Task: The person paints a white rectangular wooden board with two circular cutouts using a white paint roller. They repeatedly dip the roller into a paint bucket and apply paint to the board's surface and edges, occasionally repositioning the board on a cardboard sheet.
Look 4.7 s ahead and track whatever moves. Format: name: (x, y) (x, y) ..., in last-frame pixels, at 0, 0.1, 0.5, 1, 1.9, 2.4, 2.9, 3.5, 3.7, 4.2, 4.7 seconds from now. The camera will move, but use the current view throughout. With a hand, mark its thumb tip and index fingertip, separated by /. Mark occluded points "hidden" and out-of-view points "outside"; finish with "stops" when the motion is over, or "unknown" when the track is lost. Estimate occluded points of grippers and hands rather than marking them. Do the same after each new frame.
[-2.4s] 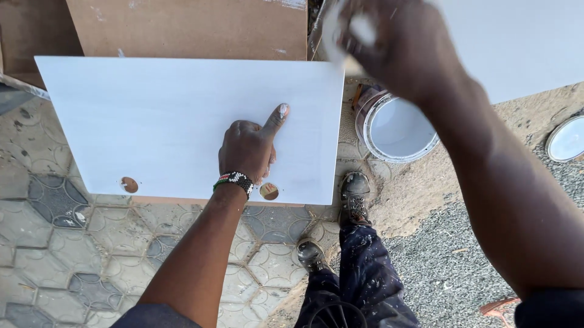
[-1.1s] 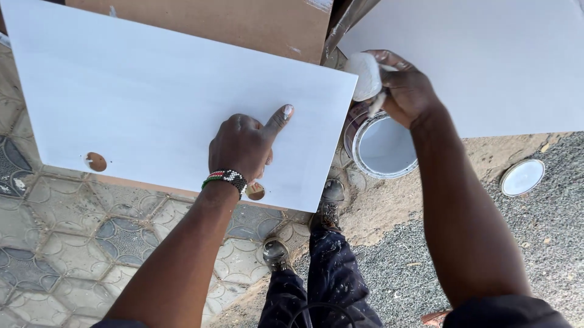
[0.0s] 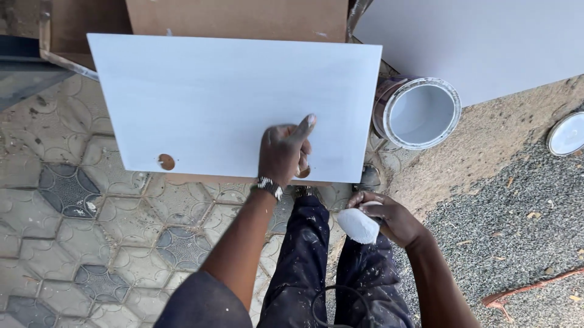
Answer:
white wooden board with two round cutouts: (237, 109) (237, 109) (234, 113) (262, 134) (298, 117) (303, 107) (303, 107) (303, 107) (303, 107) (303, 107) (317, 113)
white cloth-wrapped paint pad: (359, 224) (359, 227) (349, 203) (386, 196) (446, 125) (414, 117) (408, 104) (407, 129) (399, 128) (458, 144) (457, 140)
left hand: (314, 119)/(310, 155) (296, 145)/(301, 175) (282, 172)/(288, 186) (298, 183)/(301, 193) (349, 155)/(361, 161) (387, 158)/(388, 156) (387, 137)/(379, 136) (365, 132)/(373, 129) (366, 132)/(375, 130) (395, 176)/(383, 181) (384, 154)/(368, 162)
right hand: (364, 210)/(349, 201) (364, 214)/(344, 194) (363, 195)/(343, 193) (402, 193)/(387, 191) (455, 137)/(444, 131) (406, 119)/(411, 109) (408, 109)/(407, 104) (411, 119)/(405, 120) (408, 117)/(404, 120) (463, 128)/(452, 140) (462, 154)/(442, 141)

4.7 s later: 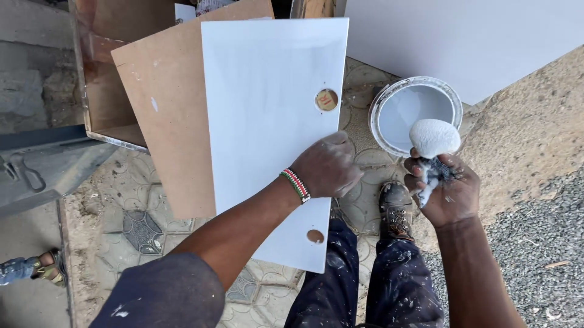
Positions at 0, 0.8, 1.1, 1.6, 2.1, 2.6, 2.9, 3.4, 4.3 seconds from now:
white wooden board with two round cutouts: (272, 141) (263, 129) (264, 127) (264, 125) (264, 124) (263, 123) (259, 120) (261, 125) (263, 129)
white cloth-wrapped paint pad: (434, 141) (341, 171) (332, 49) (335, 150) (331, 52) (330, 98) outside (337, 163) (332, 118)
left hand: (357, 169)/(341, 180) (298, 111)/(279, 158) (292, 102)/(279, 152) (296, 104)/(279, 152) (299, 106)/(279, 152) (296, 103)/(277, 153) (286, 88)/(270, 146) (293, 99)/(278, 155) (299, 119)/(272, 155)
right hand: (443, 156)/(420, 145) (341, 177)/(346, 162) (336, 59)/(339, 39) (341, 152)/(345, 139) (340, 50)/(339, 41) (339, 105)/(343, 82) outside (346, 166)/(345, 164) (345, 119)/(338, 124)

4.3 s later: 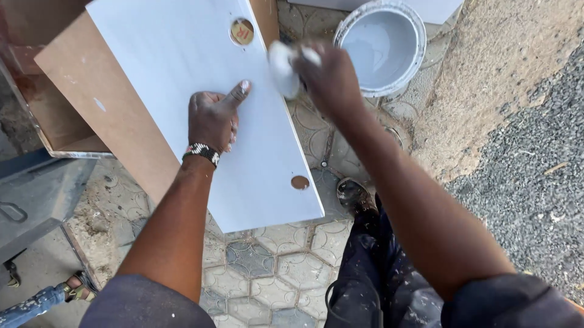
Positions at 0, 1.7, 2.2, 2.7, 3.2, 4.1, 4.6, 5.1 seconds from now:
white wooden board with two round cutouts: (219, 100) (181, 93) (211, 128) (221, 124) (225, 122) (217, 100) (216, 93) (219, 93)
white cloth-wrapped paint pad: (286, 68) hidden (318, 207) (344, 170) (359, 181) (318, 177) (314, 156) (327, 197)
left hand: (249, 78)/(232, 124) (200, 53)/(216, 120) (218, 65)/(227, 125) (231, 70)/(228, 124) (230, 66)/(228, 122) (230, 58)/(227, 117) (230, 54)/(226, 115) (229, 60)/(236, 118)

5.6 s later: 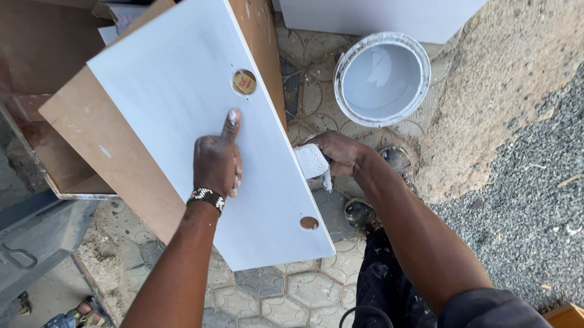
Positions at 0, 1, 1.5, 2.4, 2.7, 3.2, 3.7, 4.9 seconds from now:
white wooden board with two round cutouts: (216, 141) (243, 152) (249, 142) (280, 106) (282, 102) (281, 109) (266, 111) (236, 164)
white cloth-wrapped paint pad: (311, 162) outside outside (281, 219) (255, 226) (257, 221) (265, 223) (389, 109)
left hand: (232, 109)/(243, 169) (237, 105)/(233, 169) (229, 103)/(231, 168) (207, 214)/(202, 222) (221, 211)/(210, 222) (221, 229)/(218, 229) (242, 255)/(249, 224) (327, 213)/(345, 216)
right hand: (302, 152)/(294, 153) outside outside (293, 212)/(288, 203) (263, 223)/(257, 211) (263, 219)/(260, 208) (278, 230)/(272, 208) (391, 110)/(396, 95)

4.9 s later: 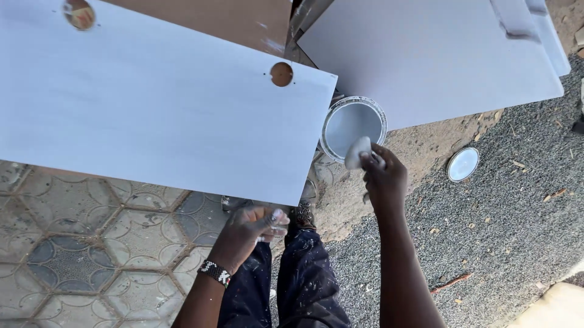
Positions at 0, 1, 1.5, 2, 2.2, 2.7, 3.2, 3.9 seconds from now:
white cloth-wrapped paint pad: (360, 153) (342, 130) (344, 139) (358, 156) (338, 161) (304, 191) (313, 185) (357, 90)
left hand: (282, 208)/(285, 218) (326, 155)/(317, 143) (314, 148)/(314, 144) (343, 214)/(344, 209) (320, 180)/(310, 202) (267, 73)/(244, 126) (267, 70)/(248, 124) (278, 72)/(250, 121)
right hand: (363, 155)/(367, 146) (346, 122)/(344, 126) (346, 128)/(343, 130) (372, 161)/(351, 141) (348, 161)/(339, 148) (312, 197)/(311, 186) (322, 185)/(320, 175) (361, 93)/(364, 84)

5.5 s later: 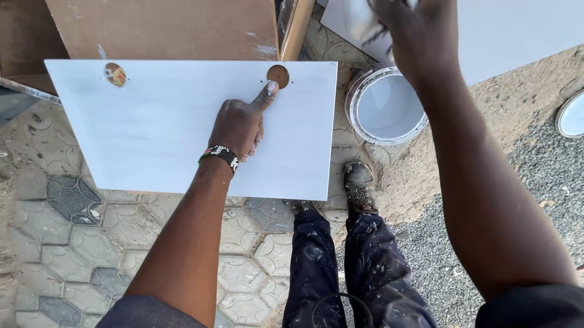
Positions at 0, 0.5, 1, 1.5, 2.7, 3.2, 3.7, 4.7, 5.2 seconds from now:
white wooden board with two round cutouts: (201, 130) (214, 124) (224, 117) (227, 118) (220, 121) (206, 127) (193, 133) (189, 131) (187, 135)
white cloth-wrapped paint pad: (361, 18) (353, 178) (346, 71) (354, 104) (336, 48) (321, 220) (330, 205) (353, 166) (318, 224)
left hand: (278, 81)/(253, 139) (273, 84)/(261, 140) (267, 81)/(258, 139) (265, 83)/(257, 140) (268, 82)/(260, 142) (278, 77)/(259, 139) (273, 82)/(258, 145) (273, 83)/(266, 146) (209, 172)/(228, 199)
right hand: (378, 10)/(379, 13) (363, 178)/(359, 170) (361, 70)/(350, 59) (368, 109)/(355, 101) (331, 77)/(344, 61) (334, 232)/(316, 215) unknown

